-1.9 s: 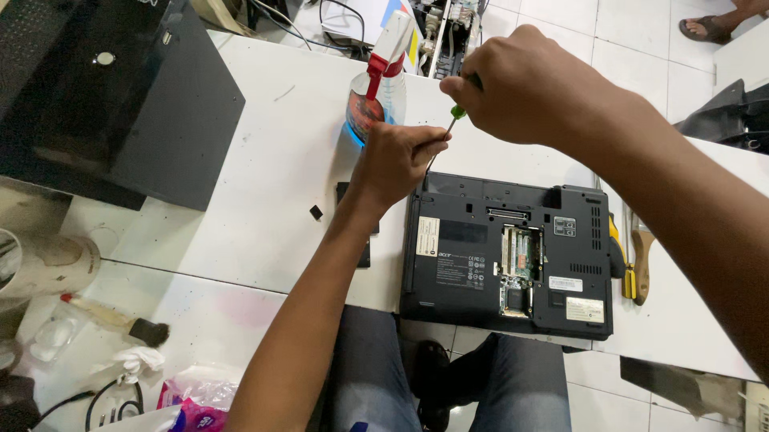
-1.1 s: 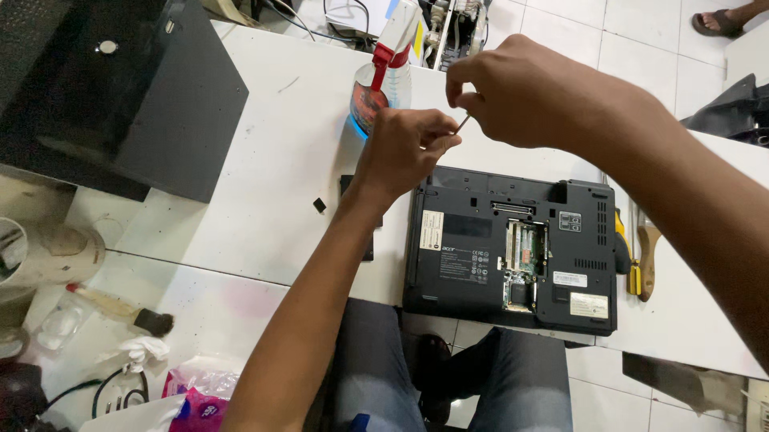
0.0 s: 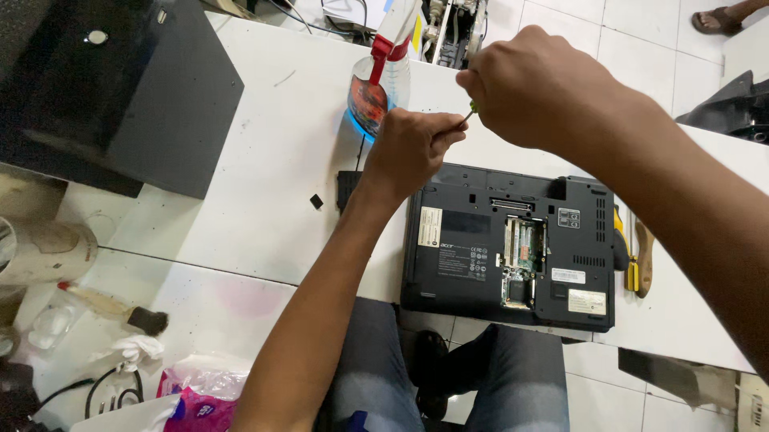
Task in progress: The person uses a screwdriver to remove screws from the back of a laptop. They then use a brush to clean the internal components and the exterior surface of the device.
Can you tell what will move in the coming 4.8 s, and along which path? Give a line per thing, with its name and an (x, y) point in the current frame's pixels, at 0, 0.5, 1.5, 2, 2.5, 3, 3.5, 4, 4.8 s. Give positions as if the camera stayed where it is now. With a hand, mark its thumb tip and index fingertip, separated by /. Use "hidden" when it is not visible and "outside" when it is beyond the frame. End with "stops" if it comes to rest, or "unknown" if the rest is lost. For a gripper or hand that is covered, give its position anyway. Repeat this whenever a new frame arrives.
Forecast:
green-handled long screwdriver: (466, 116) (440, 115) (460, 121) (455, 124) (461, 120) (454, 126) (456, 130) (460, 117) (448, 128)
left hand: (464, 131)/(463, 129) (449, 133)/(431, 145) (467, 138)/(439, 138) (456, 136)/(458, 131) (455, 139)/(466, 122) (454, 142)/(461, 132) (463, 140)/(474, 128) (467, 132)/(457, 127) (463, 143)/(429, 147)
right hand: (467, 77)/(510, 100) (457, 117)/(423, 100) (475, 98)/(467, 96) (449, 96)/(469, 91) (508, 108)/(465, 103) (473, 124)/(464, 132) (474, 120)/(449, 99) (465, 79)/(490, 103) (480, 130)/(461, 139)

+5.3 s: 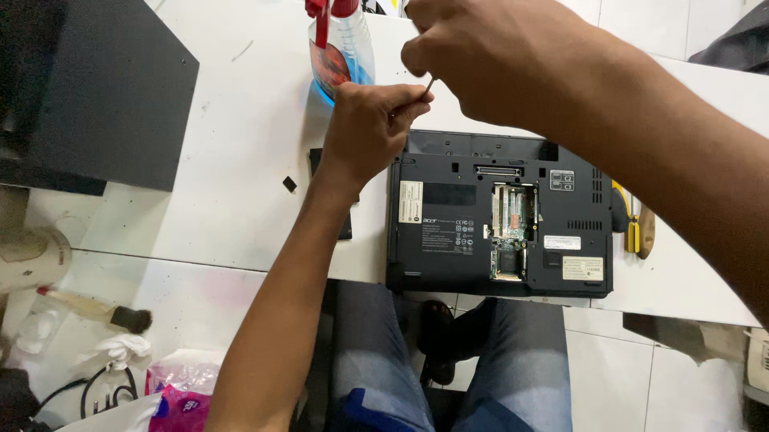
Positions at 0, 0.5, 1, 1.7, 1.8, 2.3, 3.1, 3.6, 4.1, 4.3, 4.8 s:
black Acer laptop: (499, 214) (499, 214) (504, 217) (562, 231) (573, 235) (558, 232) (541, 204) (549, 214) (571, 227) (574, 231) (571, 236)
green-handled long screwdriver: (429, 86) (526, 59) (671, 108) outside outside (765, 196) (541, 250) (544, 265) (576, 293) (581, 305) (570, 298)
left hand: (430, 102)/(428, 102) (414, 125)/(401, 101) (427, 166)/(373, 107) (465, 241)/(408, 198) (477, 248)/(422, 210) (458, 238)/(363, 154) (436, 203)/(377, 149) (447, 221)/(387, 162) (468, 234)/(406, 174) (472, 237)/(410, 176) (474, 249)/(412, 192)
right hand: (462, 64)/(450, 79) (605, 45)/(615, 65) (629, 143)/(612, 159) outside/(733, 168) outside/(745, 174) (751, 180)/(722, 160) (619, 291)/(593, 264) (640, 316)/(603, 292) (677, 340)/(631, 312) (668, 358)/(633, 327) (697, 386)/(650, 319)

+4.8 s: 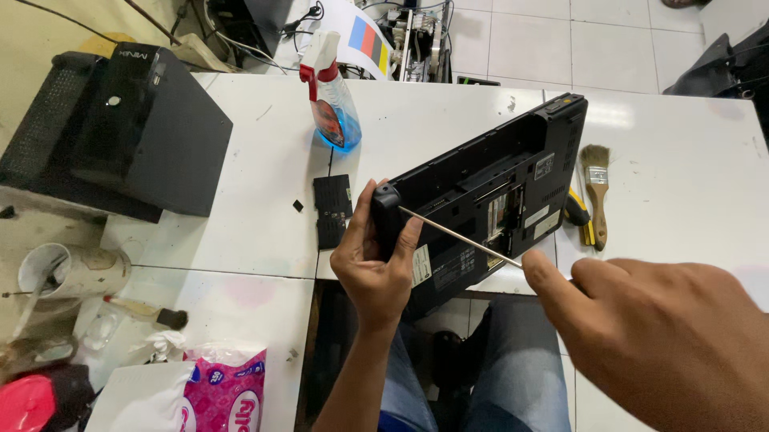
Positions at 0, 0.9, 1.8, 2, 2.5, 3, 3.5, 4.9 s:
black Acer laptop: (485, 206) (473, 195) (466, 188) (461, 187) (444, 210) (456, 188) (443, 187) (445, 175)
green-handled long screwdriver: (490, 251) (461, 216) (458, 218) (449, 204) (436, 193) (422, 220) (417, 212) (399, 205)
left hand: (417, 220)/(372, 184) (410, 211)/(368, 177) (410, 207)/(371, 177) (406, 205)/(367, 176) (399, 205)/(361, 178) (391, 208)/(354, 186) stops
right hand: (584, 304)/(542, 257) (510, 203)/(516, 211) (502, 239)/(513, 245) (523, 226)/(495, 225) (450, 192)/(460, 193) (464, 216)/(486, 243) (466, 203)/(491, 233) (435, 194)/(470, 221)

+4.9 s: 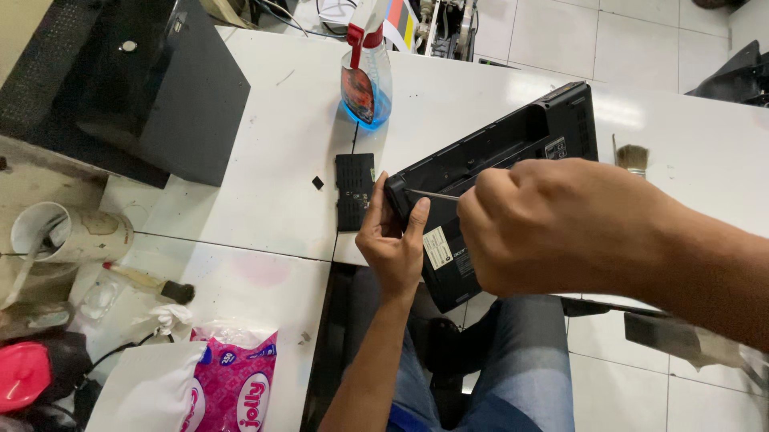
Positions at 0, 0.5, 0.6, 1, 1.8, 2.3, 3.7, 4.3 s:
black Acer laptop: (475, 166) (476, 233) (476, 224) (488, 212) (523, 200) (519, 187) (539, 142) (539, 142)
green-handled long screwdriver: (449, 198) (423, 171) (426, 169) (434, 216) (469, 233) (481, 243) (491, 237) (489, 241)
left hand: (425, 201)/(385, 175) (412, 215)/(370, 200) (406, 214)/(369, 204) (423, 248)/(386, 249) (476, 289)/(419, 231) (500, 282)/(462, 266) (504, 260)/(503, 227) (507, 240)/(512, 230)
right hand: (493, 190)/(528, 223) (406, 145)/(408, 139) (414, 134)/(417, 129) (425, 167)/(426, 169) (497, 167)/(490, 191) (495, 170)/(491, 199) (503, 193)/(508, 186) (506, 194)/(508, 184)

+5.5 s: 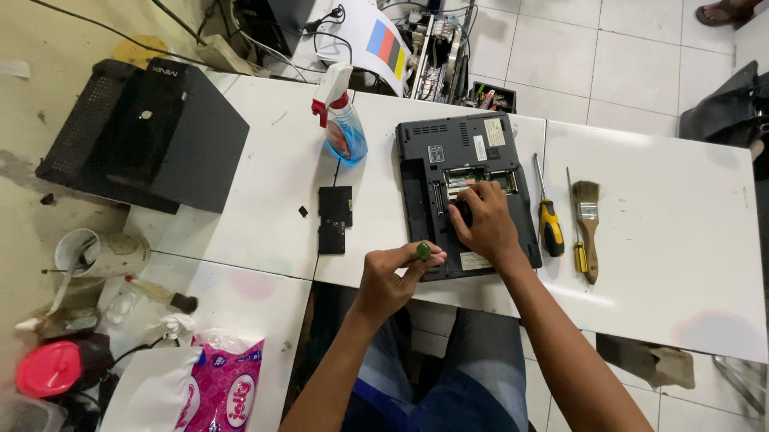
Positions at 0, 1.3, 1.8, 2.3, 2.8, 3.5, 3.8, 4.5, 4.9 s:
green-handled long screwdriver: (422, 253) (441, 241) (425, 253) (427, 249) (457, 332) (448, 262) stops
left hand: (442, 258)/(444, 249) (436, 257)/(442, 249) (431, 264)/(430, 261) (427, 241)/(437, 204) (444, 310)/(456, 254) (423, 238)/(445, 266) (431, 274)/(452, 231) (453, 275)/(452, 253) (451, 276)/(462, 236)
right hand: (448, 206)/(458, 201) (448, 212)/(442, 196) (429, 225)/(412, 219) (425, 235)/(433, 227) (474, 229)/(467, 222) (436, 267)/(432, 260) (444, 260)/(443, 249) (447, 270)/(442, 255) (457, 250)/(451, 249)

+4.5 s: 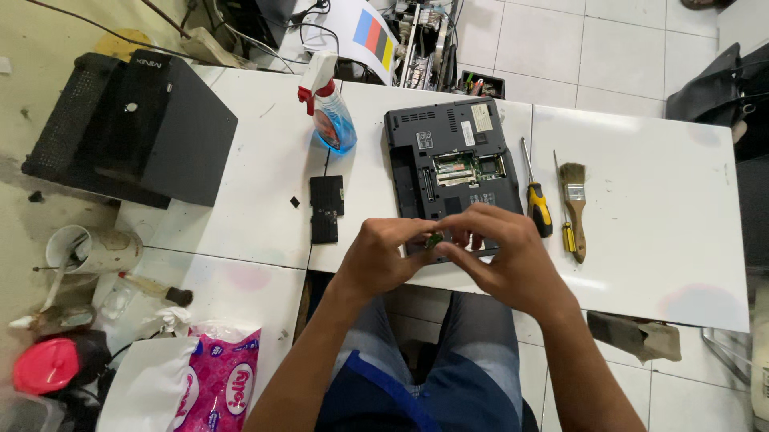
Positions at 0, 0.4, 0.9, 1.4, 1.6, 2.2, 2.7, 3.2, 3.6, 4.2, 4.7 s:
green-handled long screwdriver: (431, 241) (436, 238) (411, 230) (419, 234) (427, 238) (422, 230) (426, 232) (429, 240) (432, 231) (436, 242) (444, 236)
left hand: (447, 252)/(446, 230) (445, 253)/(455, 213) (431, 230)/(412, 234) (449, 241)/(424, 238) (451, 253)/(461, 213) (439, 247)/(438, 244) (441, 245)/(454, 227) (459, 264)/(463, 232) (441, 243)/(437, 233) (444, 246)/(437, 250) (435, 246)/(441, 244)
right hand: (441, 246)/(436, 231) (450, 227)/(444, 225) (425, 234)/(413, 224) (433, 245)/(418, 232) (448, 237)/(430, 237) (435, 237)/(415, 230) (448, 234)/(425, 228) (444, 244)/(432, 239) (445, 252)/(430, 221) (437, 255)/(428, 227) (433, 244)/(427, 219)

